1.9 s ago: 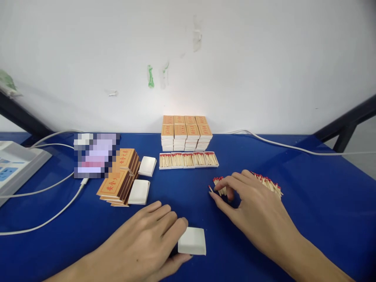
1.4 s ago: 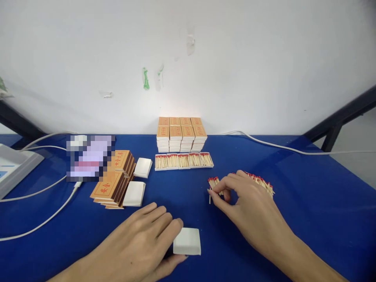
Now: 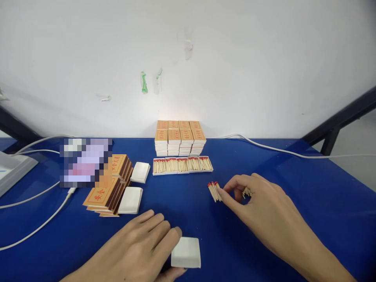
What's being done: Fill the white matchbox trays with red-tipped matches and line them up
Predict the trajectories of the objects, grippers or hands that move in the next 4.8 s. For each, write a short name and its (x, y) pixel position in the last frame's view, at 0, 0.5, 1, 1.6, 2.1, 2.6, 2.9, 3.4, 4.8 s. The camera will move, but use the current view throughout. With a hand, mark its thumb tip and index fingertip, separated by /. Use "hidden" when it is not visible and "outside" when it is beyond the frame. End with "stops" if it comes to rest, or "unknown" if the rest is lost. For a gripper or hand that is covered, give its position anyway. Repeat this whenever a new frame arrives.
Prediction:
red-tipped match: hidden hidden hidden hidden (231, 185) (232, 187) (218, 189) hidden hidden
right hand: (217, 186)/(228, 197) (235, 180)/(243, 193) (235, 180)/(244, 189) (217, 185)/(227, 196) (233, 183)/(240, 194) (229, 180)/(238, 189) (213, 183)/(225, 195) (229, 180)/(237, 188) (240, 181)/(248, 195)

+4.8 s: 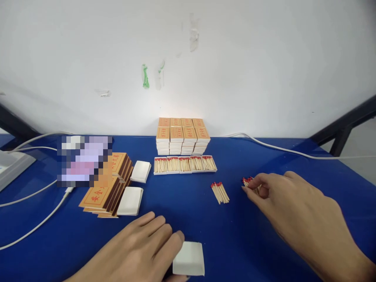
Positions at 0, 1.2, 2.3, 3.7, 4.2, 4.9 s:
red-tipped match: hidden hidden hidden (238, 191) (226, 193) hidden
left hand: (187, 268)/(181, 239) (189, 281)/(183, 242) (188, 270)/(183, 237) (187, 275)/(182, 240) (191, 270)/(183, 240) (188, 265)/(183, 238)
right hand: (247, 182)/(256, 198) (218, 186)/(231, 201) (238, 188)/(245, 198) (237, 185)/(244, 194) (224, 187)/(231, 197) (248, 183)/(263, 195)

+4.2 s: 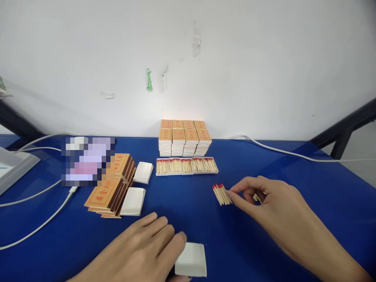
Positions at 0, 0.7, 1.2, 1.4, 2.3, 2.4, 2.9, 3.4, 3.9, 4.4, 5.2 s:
red-tipped match: hidden hidden hidden hidden (245, 189) (245, 188) (226, 193) hidden hidden hidden hidden
red-tipped match: hidden hidden hidden hidden hidden hidden hidden hidden hidden (246, 190) (238, 186)
left hand: (193, 270)/(185, 240) (191, 264)/(184, 238) (194, 270)/(186, 238) (190, 272)/(183, 239) (190, 271)/(183, 242) (190, 269)/(184, 239) (190, 258)/(184, 238) (192, 265)/(183, 240) (189, 260)/(182, 238) (190, 268)/(182, 242) (194, 271)/(184, 238)
right hand: (225, 187)/(232, 198) (249, 184)/(263, 196) (252, 197)/(263, 208) (254, 196)/(262, 203) (248, 188)/(255, 199) (245, 186)/(255, 198) (225, 191)/(233, 202) (236, 182)/(244, 190) (214, 188)/(220, 192) (242, 181)/(253, 188) (242, 186)/(248, 200)

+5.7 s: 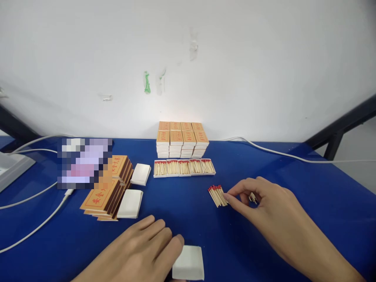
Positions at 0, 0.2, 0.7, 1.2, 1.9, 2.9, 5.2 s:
red-tipped match: hidden hidden hidden (231, 192) (222, 199) (219, 204) (187, 233)
left hand: (188, 276)/(180, 242) (190, 277)/(182, 244) (188, 276)/(181, 243) (187, 275)/(181, 241) (188, 274)/(181, 242) (186, 269)/(180, 239) (176, 243)/(179, 263)
right hand: (224, 192)/(228, 200) (223, 187)/(228, 194) (244, 184)/(255, 197) (232, 186)/(239, 195) (219, 194)/(226, 207) (222, 204)/(226, 214) (205, 221)/(193, 213)

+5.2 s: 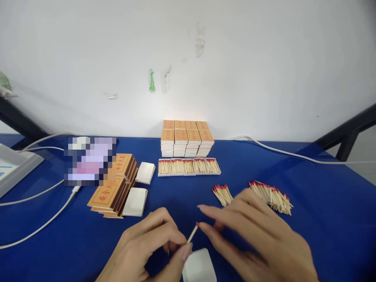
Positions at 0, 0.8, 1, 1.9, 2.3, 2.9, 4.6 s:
red-tipped match: (193, 233) (231, 193) (228, 193) hidden hidden hidden hidden
right hand: (212, 221)/(199, 212) (226, 183)/(232, 195) (225, 185)/(233, 196) (231, 182)/(221, 178) (248, 185)/(258, 195) (256, 186)/(260, 193) (252, 185)/(259, 197)

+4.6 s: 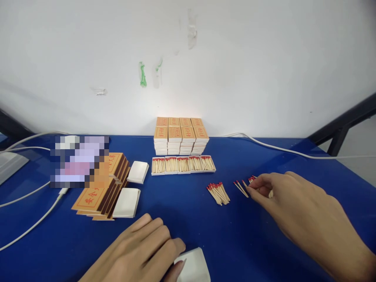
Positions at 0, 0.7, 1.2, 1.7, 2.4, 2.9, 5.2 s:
right hand: (246, 183)/(253, 194) (242, 180)/(248, 190) (236, 183)/(250, 193) (234, 185)/(239, 194) (238, 175)/(243, 184) (269, 181)/(276, 192) (212, 191)/(217, 204)

